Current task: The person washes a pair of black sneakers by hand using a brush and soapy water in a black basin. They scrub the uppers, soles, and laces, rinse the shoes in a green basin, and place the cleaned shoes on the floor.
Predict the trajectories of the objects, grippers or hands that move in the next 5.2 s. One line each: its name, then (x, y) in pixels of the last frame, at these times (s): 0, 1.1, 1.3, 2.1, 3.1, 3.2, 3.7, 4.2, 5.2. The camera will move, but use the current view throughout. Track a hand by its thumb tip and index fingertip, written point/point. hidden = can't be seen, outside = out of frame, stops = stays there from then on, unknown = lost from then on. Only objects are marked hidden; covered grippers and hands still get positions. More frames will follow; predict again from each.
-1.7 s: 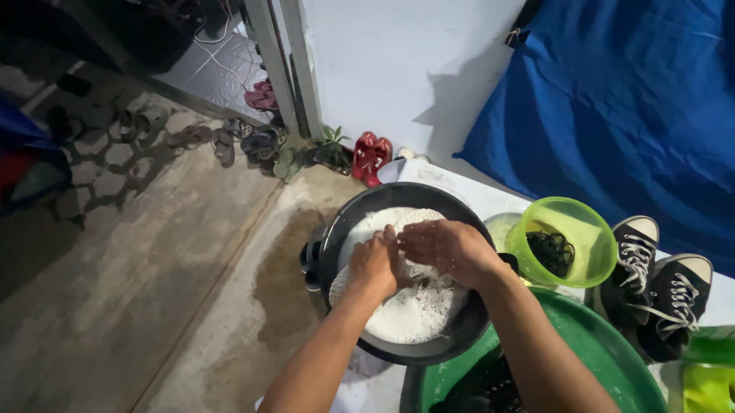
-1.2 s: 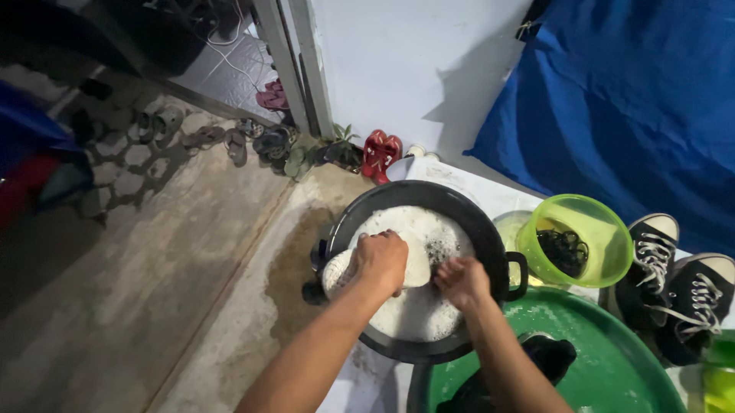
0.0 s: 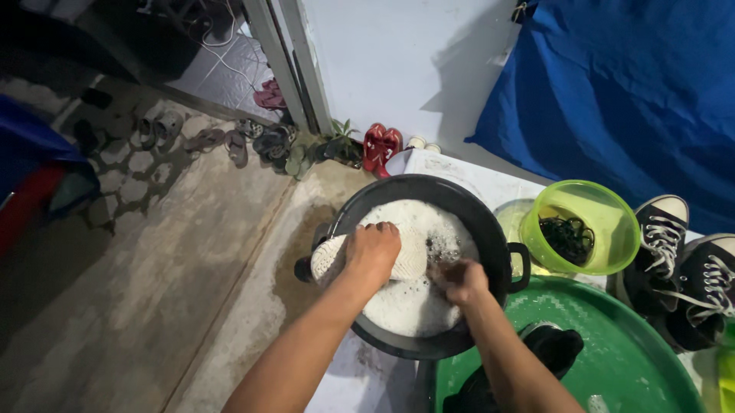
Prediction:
black sneaker with white sole, unlaced: (369, 256) (373, 260) (371, 260) (394, 272) (387, 277) (384, 276) (368, 277) (365, 272) (358, 269)
left hand: (380, 253)/(385, 227) (389, 251)/(391, 237) (387, 255)/(391, 236) (393, 253)/(394, 253) (377, 262)/(381, 262) (373, 259)/(376, 261) (356, 258)/(358, 250) (351, 256)/(359, 250) (341, 252)/(352, 254)
right hand: (465, 246)/(453, 245) (461, 234)/(452, 238) (456, 230)/(430, 246) (473, 252)/(461, 253) (460, 222)/(442, 225) (469, 230)/(452, 232) (441, 231)/(419, 247) (449, 246)/(435, 246) (457, 241)/(447, 243)

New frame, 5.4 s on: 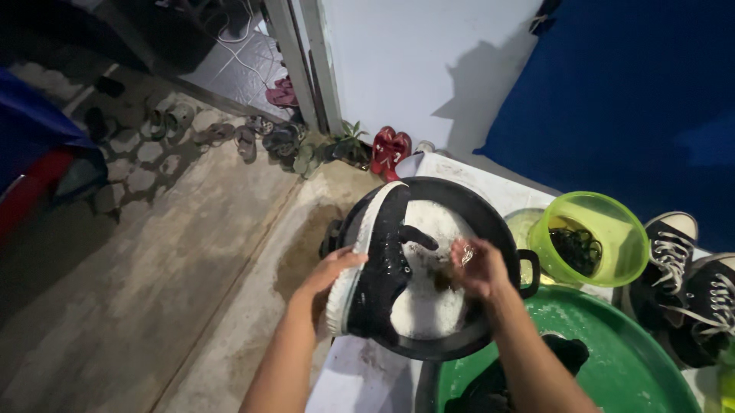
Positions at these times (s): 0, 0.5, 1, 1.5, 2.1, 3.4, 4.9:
black sneaker with white sole, unlaced: (373, 264) (414, 267) (396, 262) (391, 268) (388, 280) (407, 278) (373, 277)
left hand: (363, 255)/(371, 250) (407, 256)/(404, 244) (391, 257)/(385, 246) (383, 263)/(375, 244) (377, 265)/(385, 276) (404, 283)/(389, 271) (360, 274)/(368, 255)
right hand: (469, 231)/(455, 233) (456, 238)/(432, 248) (470, 248)/(456, 243) (460, 224)/(439, 227) (453, 220)/(428, 238) (428, 290)/(426, 291) (460, 229)/(451, 234)

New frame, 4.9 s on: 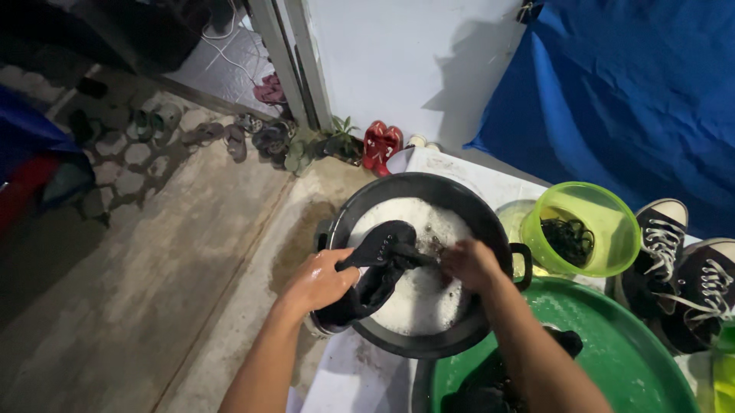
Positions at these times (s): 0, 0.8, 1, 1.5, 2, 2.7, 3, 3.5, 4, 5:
black sneaker with white sole, unlaced: (367, 275) (365, 280) (361, 278) (372, 274) (380, 260) (385, 255) (383, 249) (431, 249) (423, 232) (392, 256)
left hand: (353, 272)/(362, 252) (351, 277)/(360, 259) (346, 275)/(354, 260) (365, 268)/(370, 259) (361, 266)/(368, 256) (374, 259)/(373, 243) (384, 253)/(364, 236) (437, 314)/(415, 214) (427, 273)/(395, 192) (413, 230)/(391, 201)
right hand: (453, 223)/(444, 228) (450, 231)/(434, 238) (457, 233)/(447, 237) (435, 242)/(415, 257) (465, 236)/(456, 242) (409, 271)/(400, 263) (389, 300)/(392, 266) (501, 239)/(476, 234) (493, 222)/(483, 234) (442, 212)/(417, 228)

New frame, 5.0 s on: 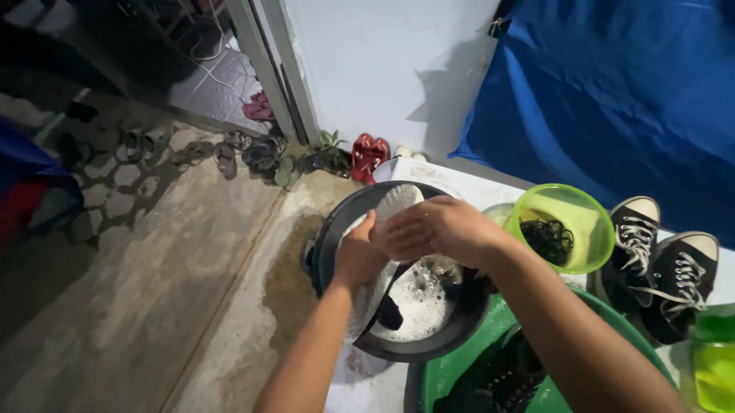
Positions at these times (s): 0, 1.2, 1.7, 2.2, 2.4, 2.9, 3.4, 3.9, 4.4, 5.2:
black sneaker with white sole, unlaced: (381, 264) (372, 294) (365, 296) (359, 297) (374, 276) (386, 240) (385, 227) (370, 230) (362, 251) (345, 241)
left hand: (399, 238)/(378, 211) (388, 249)/(359, 259) (382, 252)/(346, 266) (399, 266)/(366, 241) (412, 263)/(379, 233) (396, 222)/(370, 201) (392, 222)/(371, 198) (356, 228)/(345, 199) (352, 238)/(349, 221) (336, 257)/(327, 219)
right hand: (426, 220)/(403, 236) (415, 243)/(397, 258) (444, 239)/(433, 245) (410, 226)/(395, 242) (427, 206)/(412, 213) (441, 249)/(433, 251) (425, 220)/(409, 234) (457, 235)/(440, 238) (429, 239)/(413, 257) (452, 237)/(436, 241)

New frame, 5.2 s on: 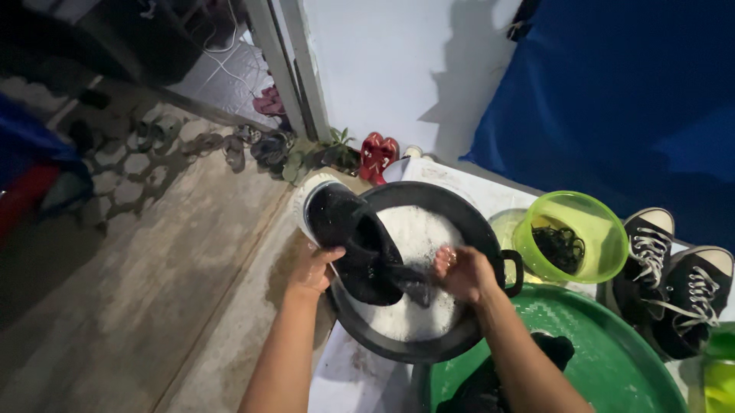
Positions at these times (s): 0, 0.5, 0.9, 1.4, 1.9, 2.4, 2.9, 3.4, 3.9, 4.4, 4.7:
black sneaker with white sole, unlaced: (354, 239) (359, 237) (354, 252) (392, 265) (409, 260) (376, 245) (378, 249) (416, 244) (403, 239) (386, 243) (391, 239)
left hand: (344, 254)/(337, 215) (353, 250)/(349, 214) (343, 272)/(341, 222) (381, 287)/(382, 233) (402, 289)/(410, 233) (372, 273)/(361, 216) (373, 278)/(364, 225) (414, 270)/(405, 218) (404, 265)/(393, 218) (380, 271)/(372, 232) (386, 265)/(371, 223)
right hand: (461, 240)/(445, 243) (437, 252)/(423, 258) (460, 250)/(449, 249) (444, 197)/(419, 218) (463, 214)/(436, 221) (454, 254)/(432, 258) (453, 242)/(434, 238) (454, 166)/(434, 196) (488, 194)/(464, 206) (458, 252)/(445, 258) (460, 203)/(448, 214)

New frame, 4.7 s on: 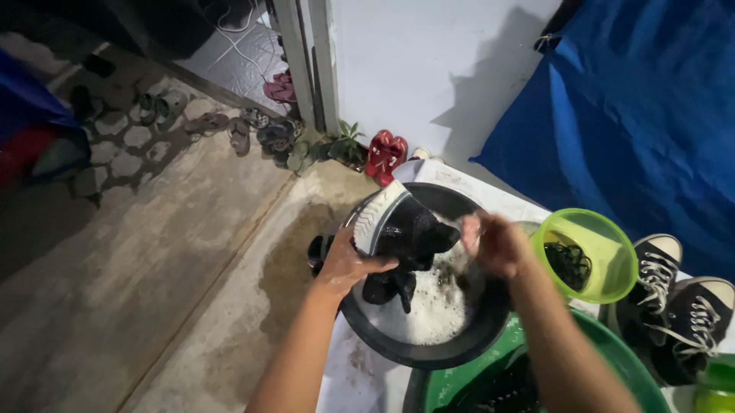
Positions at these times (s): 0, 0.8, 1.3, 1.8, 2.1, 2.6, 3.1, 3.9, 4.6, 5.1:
black sneaker with white sole, unlaced: (402, 239) (428, 238) (424, 233) (452, 245) (474, 272) (593, 389) outside outside outside outside
black sneaker with white sole, unlaced: (502, 388) (502, 388) (502, 388) (502, 388) (502, 388) (502, 388) (502, 388) (487, 400) (481, 400) (524, 408)
left hand: (394, 265)/(382, 221) (426, 257)/(421, 221) (422, 248)/(419, 222) (424, 267)/(396, 227) (456, 311)/(429, 268) outside/(531, 337) outside (482, 379)/(485, 361) (495, 399)/(494, 381) (492, 398)/(507, 400)
right hand: (472, 210)/(459, 220) (475, 196)/(461, 182) (480, 229)/(476, 203) (490, 227)/(501, 216) (510, 243)/(536, 237) (660, 356)/(679, 362) (599, 400)/(596, 410) (564, 381)/(575, 368) (538, 395)/(514, 360) outside

